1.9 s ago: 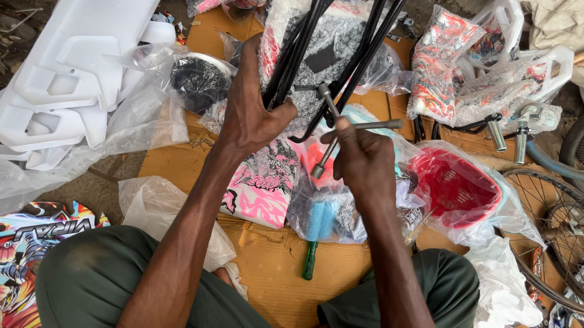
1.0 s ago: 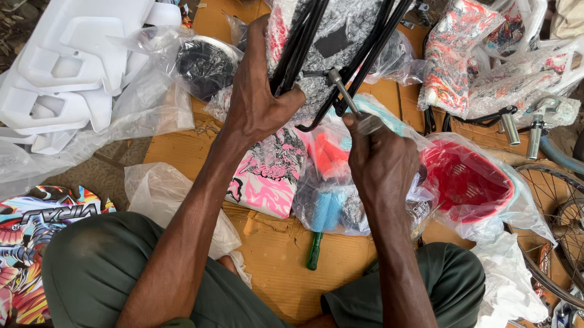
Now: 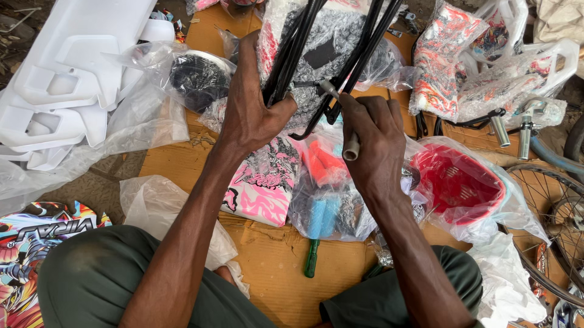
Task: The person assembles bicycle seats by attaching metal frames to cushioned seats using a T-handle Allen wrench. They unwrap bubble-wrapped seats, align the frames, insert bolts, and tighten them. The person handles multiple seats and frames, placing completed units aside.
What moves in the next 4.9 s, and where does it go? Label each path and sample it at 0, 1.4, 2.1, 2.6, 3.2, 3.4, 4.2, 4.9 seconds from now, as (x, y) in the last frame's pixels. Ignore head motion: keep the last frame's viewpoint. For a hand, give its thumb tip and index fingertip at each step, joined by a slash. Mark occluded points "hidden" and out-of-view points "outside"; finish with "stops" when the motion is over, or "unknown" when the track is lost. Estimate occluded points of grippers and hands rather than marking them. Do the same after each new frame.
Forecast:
Y-shaped metal socket wrench: (349, 123) (328, 146) (296, 170) (342, 155) (342, 137) (332, 137) (335, 145) (296, 233)
red-patterned wrapped seat with black frame: (319, 56) (308, 62) (303, 56) (317, 64) (308, 59) (316, 62) (313, 67) (313, 46)
left hand: (285, 96)/(257, 32) (306, 102)/(260, 45) (292, 89)/(267, 53) (309, 95)/(267, 61) (279, 83)/(257, 54) (289, 86)/(260, 43) (279, 110)/(254, 65) (284, 83)/(232, 35)
right hand: (348, 113)/(346, 96) (310, 122)/(317, 115) (298, 123)/(303, 114) (308, 106)/(300, 127) (331, 112)/(340, 120) (322, 108)/(339, 116) (328, 110)/(331, 122) (303, 235)/(287, 195)

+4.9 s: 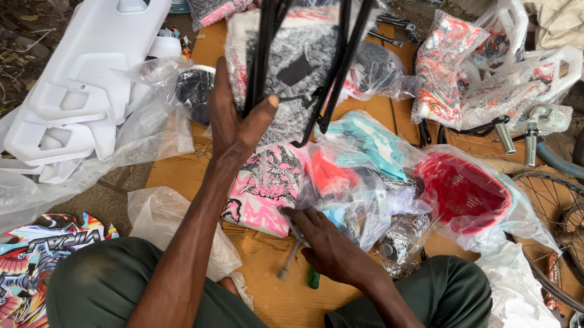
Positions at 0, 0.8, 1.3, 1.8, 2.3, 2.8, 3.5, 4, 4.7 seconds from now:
Y-shaped metal socket wrench: (299, 242) (316, 269) stops
red-patterned wrapped seat with black frame: (294, 71) (316, 98) (539, 61) (469, 68) (479, 68) stops
small pink bubble-wrapped cushion: (217, 9) (217, 9) (217, 9) (217, 9) (217, 9) outside (214, 74) (227, 26) (194, 35)
bagged black and white training wheels: (194, 91) (194, 91) (223, 77) (221, 83) (209, 78) (203, 69) (223, 75) (238, 79) (227, 79)
clear bag of dark parts: hidden hidden (331, 18) (331, 18) (331, 18) (331, 18) (331, 18) (336, 8) (287, 67)
left hand: (277, 99)/(227, 55) (261, 59)/(286, 61) (254, 90)/(247, 85) (238, 96)/(227, 89) (228, 96)/(219, 86) (228, 96)/(218, 85) (169, 64)/(199, 61) (219, 85)/(212, 85) (219, 87)/(206, 87)
right hand: (303, 246)/(286, 206) (345, 189)/(364, 157) (496, 70)/(533, 54) (408, 58)/(413, 37) (258, 12)/(260, 1) (243, 9)/(240, 9) (274, 87)/(265, 82) (325, 28)/(352, 1) (298, 97)/(297, 88)

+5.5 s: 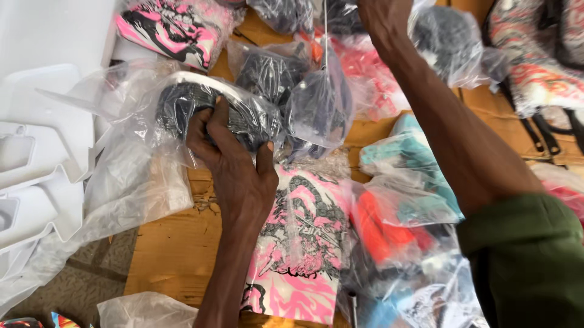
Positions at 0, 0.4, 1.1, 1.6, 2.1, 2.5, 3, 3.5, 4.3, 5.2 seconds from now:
small pink bubble-wrapped cushion: (173, 29) (173, 29) (173, 29) (173, 29) (173, 29) (173, 29) (173, 29) (173, 29) (220, 7) (379, 177)
black metal seat frame: (385, 4) (387, 31) (426, 115) (383, 141) (361, 140) (350, 142) (359, 132) (358, 138) (360, 124) (454, 105)
white translucent plastic wrapper: (311, 41) (295, 120) (423, 234) outside (411, 318) outside outside outside stops
bagged black and white training wheels: (214, 114) (201, 103) (210, 139) stops
left hand: (266, 143)/(217, 104) (213, 129)/(243, 119) (348, 206)/(339, 198) (333, 187)/(292, 127) (298, 161)/(287, 138) (271, 145)/(268, 134) (305, 209)/(306, 166) (309, 196)/(316, 178) (287, 154)/(297, 137) (297, 164)/(304, 119)

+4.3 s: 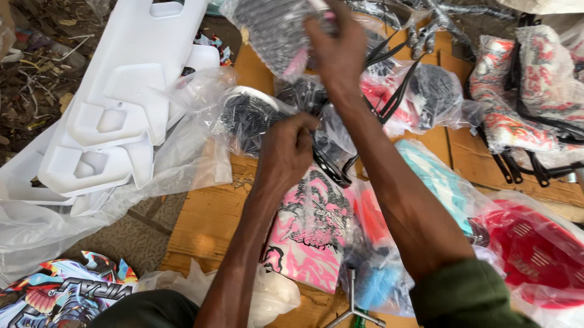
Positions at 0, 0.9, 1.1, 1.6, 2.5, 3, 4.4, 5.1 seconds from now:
small pink bubble-wrapped cushion: (274, 29) (402, 158) (370, 165) (375, 166) (368, 157) (380, 153) (382, 145) (379, 154)
black metal seat frame: (365, 114) (388, 83) stops
left hand: (310, 135)/(318, 123) (328, 117)/(328, 102) (353, 150)/(339, 114) (347, 143)/(330, 119) (347, 157)/(314, 117) (351, 170)/(333, 117) (347, 173)/(344, 126) (346, 173)/(343, 133)
right hand: (310, 28)/(318, 9) (399, 159)/(405, 150) (358, 173)/(381, 163) (360, 182)/(371, 167) (367, 177)/(372, 169) (372, 172)/(377, 172) (376, 174)/(380, 169) (374, 172)/(376, 161)

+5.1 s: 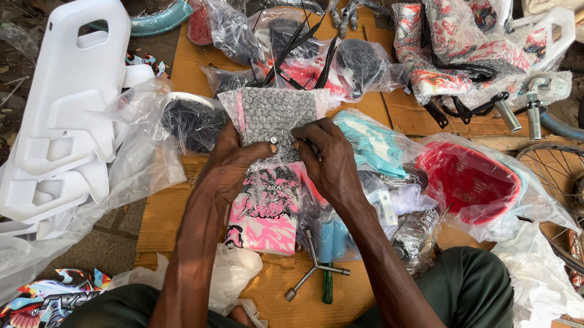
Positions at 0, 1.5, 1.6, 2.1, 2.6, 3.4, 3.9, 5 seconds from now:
small pink bubble-wrapped cushion: (276, 121) (270, 122) (272, 121) (270, 128) (269, 128) (271, 124) (267, 122) (262, 120)
left hand: (273, 151)/(267, 116) (273, 148)/(262, 113) (272, 147)/(262, 115) (268, 149)/(261, 126) (267, 147)/(262, 132) (263, 138)/(260, 127) (265, 134)/(256, 125) (266, 133)/(259, 124)
right hand: (298, 145)/(299, 134) (302, 146)/(298, 134) (298, 143)/(302, 134) (302, 149)/(296, 137) (300, 151)/(294, 142) (307, 135)/(306, 129) (274, 142)/(279, 137) (279, 140)/(284, 136)

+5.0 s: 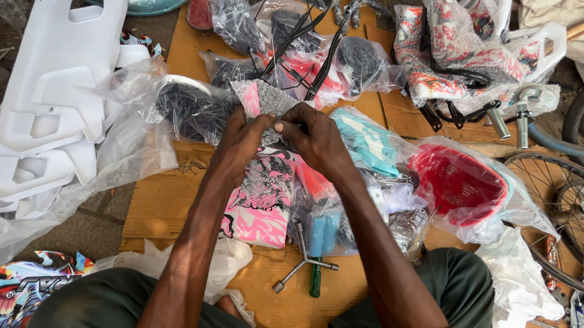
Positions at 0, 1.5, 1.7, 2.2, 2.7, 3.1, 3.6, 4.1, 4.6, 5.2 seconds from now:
small pink bubble-wrapped cushion: (266, 108) (196, 51) (189, 47) (174, 33) (170, 28) (272, 53) (301, 5) (276, 13) (315, 31) (329, 39)
black metal seat frame: (301, 60) (291, 84) (290, 81) (454, 84) (492, 118) (347, 62) (334, 44) (294, 70) (318, 82) (319, 93)
left hand: (271, 120)/(262, 112) (183, 68)/(181, 61) (181, 67)/(160, 50) (168, 58)/(136, 29) (172, 61)/(135, 26) (255, 75)/(237, 29) (278, 26)/outside (244, 36)/outside (269, 70)/outside (308, 124)/(279, 2)
right hand: (283, 127)/(288, 124) (285, 147)/(289, 134) (286, 143)/(286, 132) (472, 12)/(431, 22) outside/(431, 26) outside outside (387, 24)/(364, 8) (384, 45)/(378, 27) (397, 48)/(386, 71)

